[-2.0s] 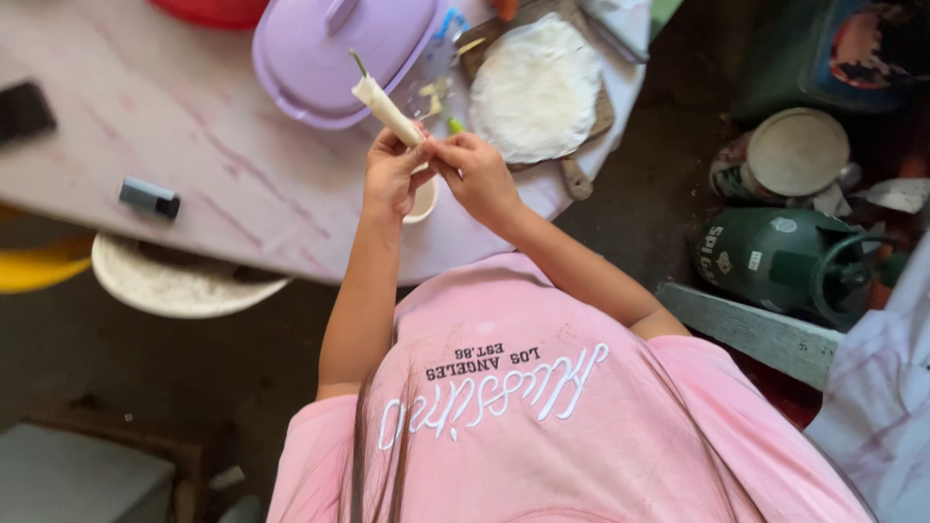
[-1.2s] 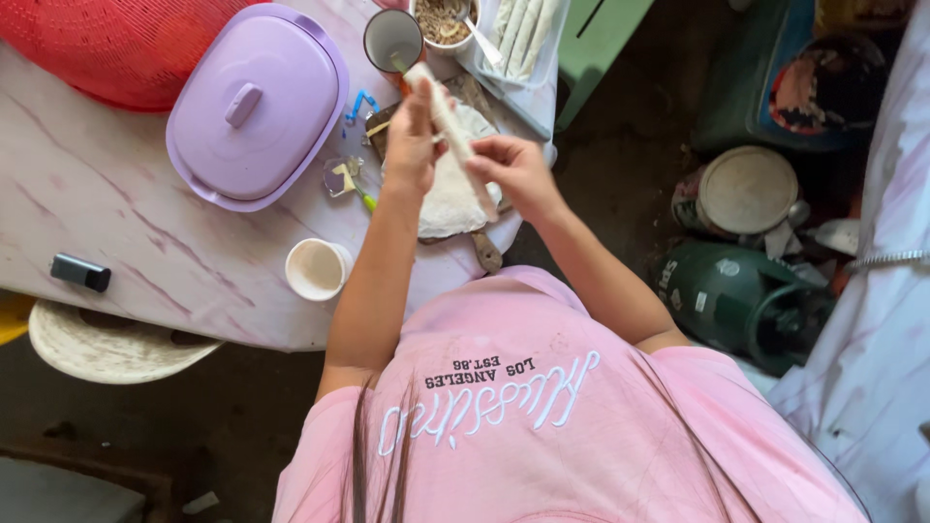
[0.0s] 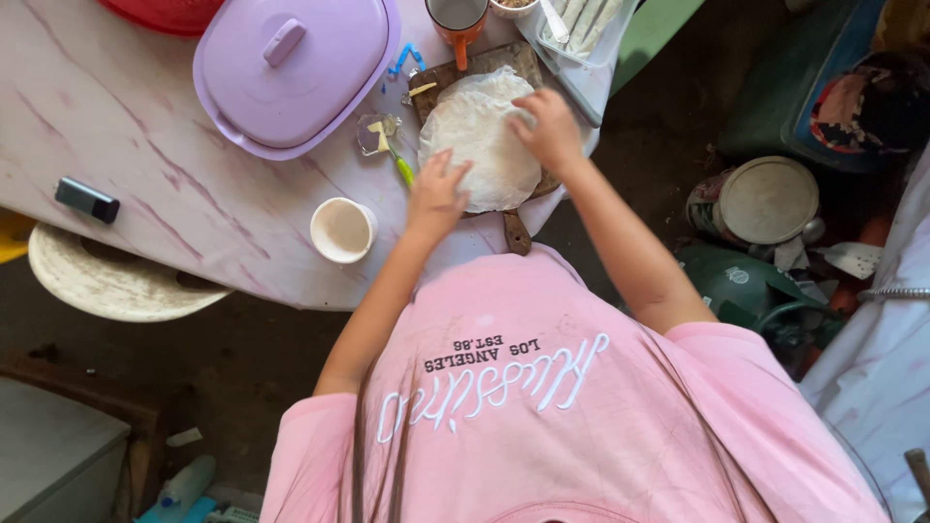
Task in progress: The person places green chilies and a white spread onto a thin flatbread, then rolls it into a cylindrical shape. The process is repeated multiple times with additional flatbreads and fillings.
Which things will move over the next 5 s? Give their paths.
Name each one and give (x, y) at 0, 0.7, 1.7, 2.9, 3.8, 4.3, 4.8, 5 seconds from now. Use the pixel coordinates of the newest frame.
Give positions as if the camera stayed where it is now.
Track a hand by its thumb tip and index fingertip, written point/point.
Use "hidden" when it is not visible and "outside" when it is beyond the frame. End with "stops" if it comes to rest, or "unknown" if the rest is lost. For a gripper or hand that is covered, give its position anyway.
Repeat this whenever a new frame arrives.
thin round flatbread wrapper: (481, 139) (449, 102) (456, 157) stops
green chili: (404, 170) (404, 170) (391, 211) (436, 186) (448, 175) (445, 178) (454, 184) (452, 197)
foil-wrapped cheese block: (378, 135) (378, 135) (378, 135) (353, 156) (345, 151) (345, 151) (345, 151) (360, 140)
kitchen knife: (571, 89) (571, 89) (571, 89) (571, 89) (571, 89) (571, 89) (571, 89) (511, 103)
thin cheese strip: (421, 89) (421, 89) (421, 89) (421, 89) (376, 124) (416, 175) hidden hidden
left hand: (466, 195)/(465, 165) (416, 66)/(450, 72) (401, 196)/(396, 189) (370, 164)/(359, 141) (436, 165)/(429, 163) (433, 175)/(428, 163) (425, 172)/(419, 164) (364, 155)/(363, 135)
right hand: (522, 113)/(526, 98) (493, 123)/(472, 99) (451, 210)/(447, 191) (473, 177)/(464, 177) (409, 111)/(408, 105) (452, 167)/(446, 161) (483, 144)/(467, 140) (544, 118)/(544, 97)

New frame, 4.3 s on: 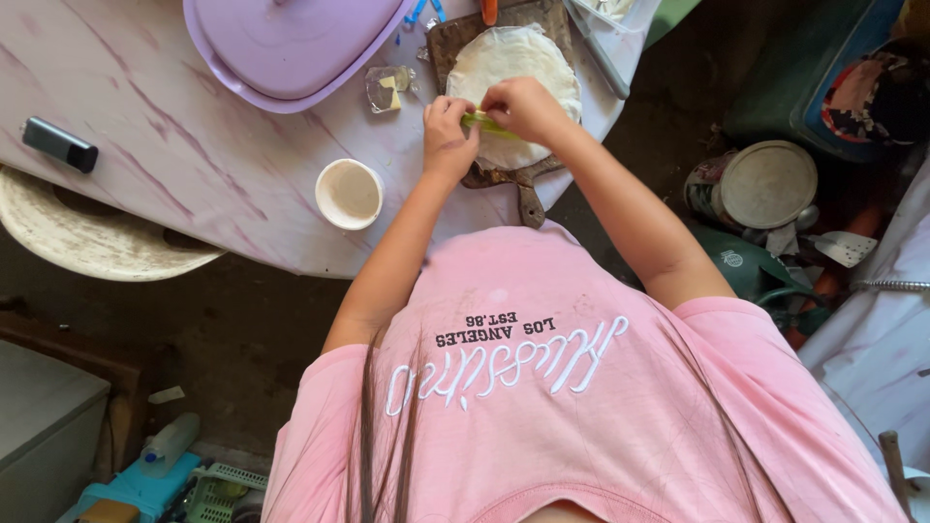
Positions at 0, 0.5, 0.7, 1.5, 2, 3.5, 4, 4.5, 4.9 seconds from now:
green chili: (494, 126) (504, 133) (500, 145) stops
foil-wrapped cheese block: (387, 89) (387, 89) (401, 80) (385, 83) (408, 96) (393, 95) (383, 73) stops
kitchen knife: (600, 57) (600, 57) (585, 40) (522, 132) (474, 168) (568, 167) (565, 191) (627, 181) (620, 48)
thin cheese strip: hidden hidden hidden hidden hidden (487, 72) (476, 87) (489, 62) (483, 42)
left hand: (476, 124)/(472, 110) (466, 120)/(461, 111) (398, 99)/(400, 75) (370, 72)/(389, 56) (410, 104)/(410, 60) (404, 96)/(390, 77) (474, 97)/(481, 82) (506, 76)/(497, 63) (454, 30)/(481, 26)
right hand: (495, 116)/(488, 110) (529, 92)/(514, 87) (595, 68)/(598, 44) (538, 140)/(536, 113) (518, 155)/(513, 131) (567, 134)/(566, 120) (556, 164)/(550, 136) (571, 159)/(559, 135) (593, 75)/(596, 47)

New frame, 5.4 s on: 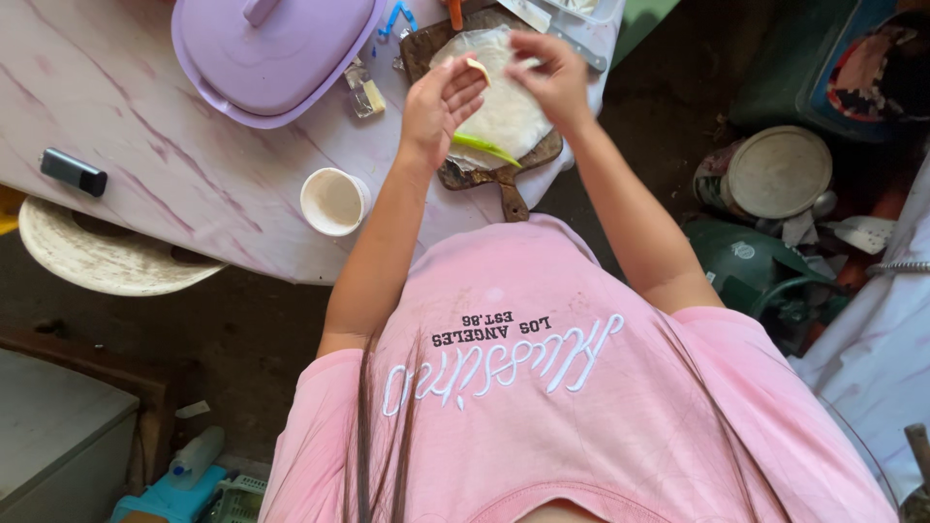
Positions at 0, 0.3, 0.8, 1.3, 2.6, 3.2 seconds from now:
green chili: (484, 148) (484, 148) (493, 133) (493, 131) (489, 129) (494, 135)
thin cheese strip: (477, 67) (489, 95) (513, 117) hidden hidden hidden
left hand: (444, 61)/(472, 57) (471, 93)/(487, 92) (464, 123)/(470, 120) (471, 135)/(471, 131) stops
right hand: (510, 68)/(516, 40) (493, 102)/(493, 86) (515, 119)/(508, 112) (505, 123)/(495, 117) (507, 133)/(500, 130) (519, 143)/(510, 131)

